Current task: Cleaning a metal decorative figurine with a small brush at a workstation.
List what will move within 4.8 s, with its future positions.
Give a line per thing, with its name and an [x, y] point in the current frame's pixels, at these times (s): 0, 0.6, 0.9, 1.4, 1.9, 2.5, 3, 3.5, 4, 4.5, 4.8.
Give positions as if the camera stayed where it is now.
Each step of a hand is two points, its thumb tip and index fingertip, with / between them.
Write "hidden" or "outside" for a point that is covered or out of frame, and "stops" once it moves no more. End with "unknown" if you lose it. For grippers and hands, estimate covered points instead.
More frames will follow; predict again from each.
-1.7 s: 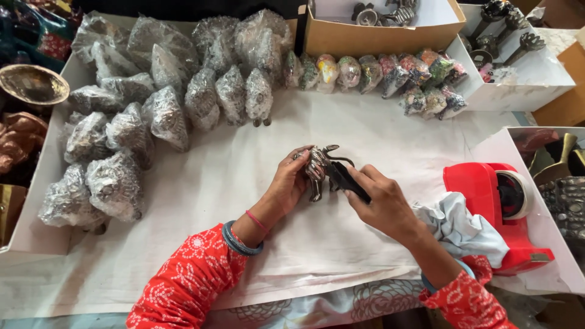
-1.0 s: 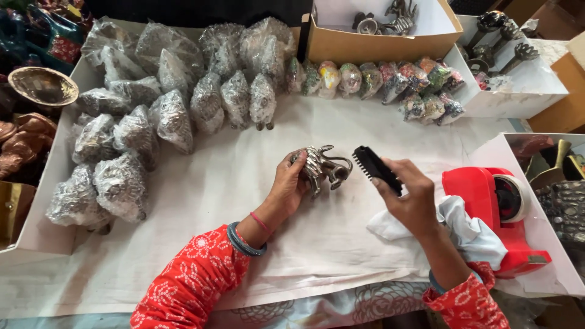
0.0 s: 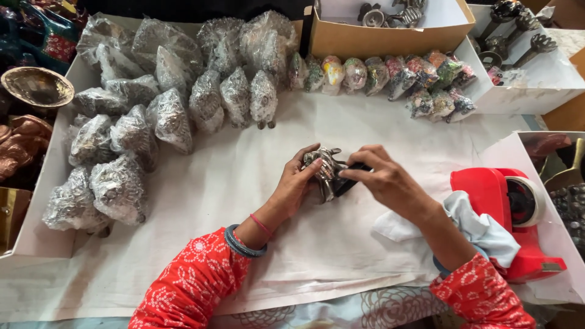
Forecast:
metal lion figurine: [324, 169] [320, 167] [332, 167] [328, 155] [319, 147] [316, 147] [319, 149] [317, 150] [321, 155] [324, 158] [327, 158]
small black brush: [350, 177] [358, 180] [364, 162] [376, 157] [343, 148] [342, 146] [342, 147] [363, 149] [354, 151] [361, 152] [345, 159]
left hand: [318, 160]/[319, 144] [311, 152]/[315, 149] [326, 171]/[317, 141] [331, 165]/[321, 150] [320, 157]/[314, 146] [315, 152]/[314, 144] [316, 153]/[317, 150] [300, 146]/[307, 158] [305, 146]/[311, 162] [308, 147]/[316, 162] [309, 149]/[317, 164]
right hand: [362, 176]/[344, 172] [354, 191]/[362, 175] [358, 174]/[366, 153] [371, 171]/[388, 140] [342, 163]/[348, 135] [341, 164]/[350, 133] [339, 166]/[351, 134] [362, 163]/[371, 136] [368, 161]/[365, 142] [372, 160]/[367, 143] [359, 168]/[353, 148]

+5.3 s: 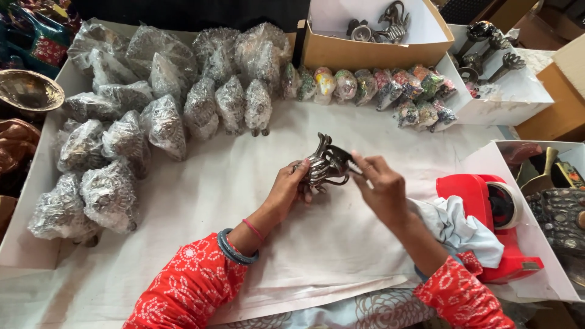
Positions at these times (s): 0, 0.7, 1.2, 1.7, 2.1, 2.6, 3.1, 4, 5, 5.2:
metal lion figurine: [322, 165] [327, 167] [327, 168] [326, 168] [318, 165] [315, 162] [316, 161] [323, 164] [335, 170] [331, 170]
small black brush: [346, 160] [352, 160] [341, 180] [356, 170] [344, 172] [344, 174] [338, 180] [341, 183] [342, 190] [379, 163]
left hand: [305, 158]/[315, 169] [331, 186]/[321, 168] [334, 191]/[323, 171] [332, 188]/[321, 171] [326, 180]/[316, 172] [322, 175]/[315, 174] [321, 176]/[314, 174] [326, 183]/[317, 165] [334, 194]/[326, 165] [331, 190]/[325, 162]
right hand: [352, 175]/[353, 151] [353, 175]/[359, 151] [345, 194]/[348, 167] [355, 186]/[358, 161] [348, 189]/[353, 167] [344, 191]/[350, 170] [342, 192]/[348, 170] [345, 195]/[348, 171] [344, 202]/[348, 174] [376, 178]/[388, 160]

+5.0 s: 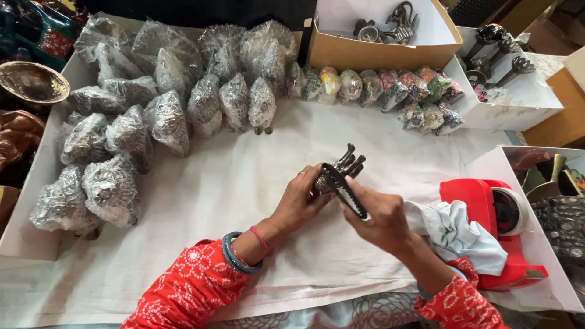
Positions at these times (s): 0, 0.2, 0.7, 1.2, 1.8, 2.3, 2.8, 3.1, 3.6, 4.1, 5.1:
metal lion figurine: [338, 170] [334, 170] [338, 175] [333, 182] [334, 192] [334, 194] [336, 198] [336, 198] [331, 184] [328, 189] [323, 185]
small black brush: [345, 191] [383, 165] [374, 157] [384, 175] [350, 178] [359, 183] [345, 179] [358, 179] [354, 168] [346, 174] [325, 190]
left hand: [336, 194]/[329, 165] [334, 191]/[328, 162] [334, 195]/[331, 164] [332, 196]/[324, 167] [329, 204]/[330, 176] [329, 205]/[331, 177] [329, 205]/[329, 162] [329, 207]/[328, 157] [308, 184]/[310, 152] [333, 196]/[308, 154] [335, 201]/[290, 141]
right hand: [347, 203]/[352, 175] [379, 180]/[392, 162] [378, 172]/[385, 153] [387, 190]/[392, 167] [366, 190]/[355, 168] [371, 194]/[359, 174] [358, 191]/[347, 170] [366, 191]/[358, 170] [358, 178]/[362, 163] [353, 183]/[353, 163] [346, 201]/[334, 183]

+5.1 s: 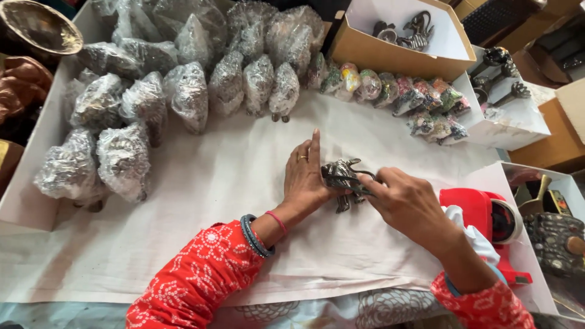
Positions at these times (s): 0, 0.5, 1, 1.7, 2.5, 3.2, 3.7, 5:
small black brush: [347, 181] [345, 169] [340, 167] [376, 169] [363, 162] [407, 187] [406, 186] [380, 193]
left hand: [350, 194]/[313, 128] [350, 193]/[312, 127] [351, 193]/[313, 127] [352, 192]/[323, 148] [352, 191]/[328, 166] stops
right hand: [367, 195]/[358, 175] [358, 181]/[357, 162] [348, 185]/[349, 166] [377, 180]/[381, 164] [369, 177]/[375, 164] [409, 198]/[409, 180] [410, 199]/[409, 180] [394, 198]/[390, 183]

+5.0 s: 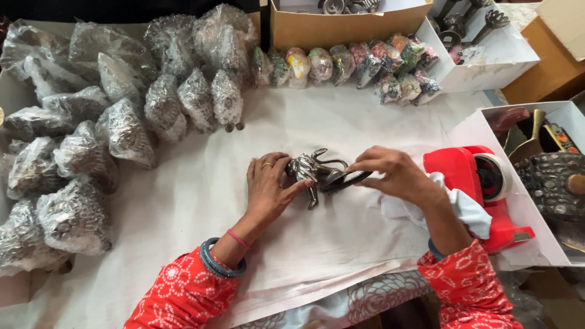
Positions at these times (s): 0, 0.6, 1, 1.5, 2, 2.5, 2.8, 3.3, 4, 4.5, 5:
small black brush: [346, 180] [352, 178] [351, 180] [339, 181] [324, 195] [349, 166] [358, 164] [348, 164] [354, 165] [364, 169] [353, 160]
right hand: [362, 182]/[353, 167] [363, 180]/[354, 167] [363, 183]/[353, 165] [351, 191]/[340, 171] [342, 203]/[331, 182] [354, 182]/[358, 167] [360, 179]/[369, 167] [352, 180]/[362, 169] [361, 180]/[372, 171] [373, 182]/[368, 162] [366, 168]/[355, 148]

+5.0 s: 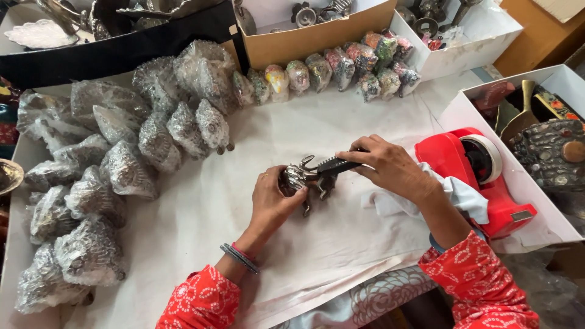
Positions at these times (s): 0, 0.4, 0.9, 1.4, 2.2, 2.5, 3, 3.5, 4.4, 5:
metal lion figurine: [301, 180] [307, 181] [306, 180] [303, 183] [309, 193] [305, 185] [301, 187] [299, 184] [310, 187] [311, 182]
small black brush: [339, 164] [354, 170] [335, 167] [318, 171] [325, 176] [343, 163] [305, 169] [322, 181] [327, 174] [329, 193]
left hand: [305, 190]/[287, 170] [308, 191]/[293, 165] [307, 191]/[292, 165] [303, 196]/[293, 164] [316, 204]/[308, 181] [312, 199]/[301, 174] [309, 194]/[295, 171] [306, 195]/[294, 171] [309, 199]/[300, 168] [315, 196]/[304, 166]
right hand: [353, 170]/[338, 153] [366, 176]/[353, 158] [351, 174]/[340, 155] [325, 184]/[326, 153] [329, 189]/[329, 164] [344, 176]/[346, 145] [312, 182]/[309, 153] [328, 196]/[323, 165] [331, 184]/[329, 155] [333, 205]/[332, 172]

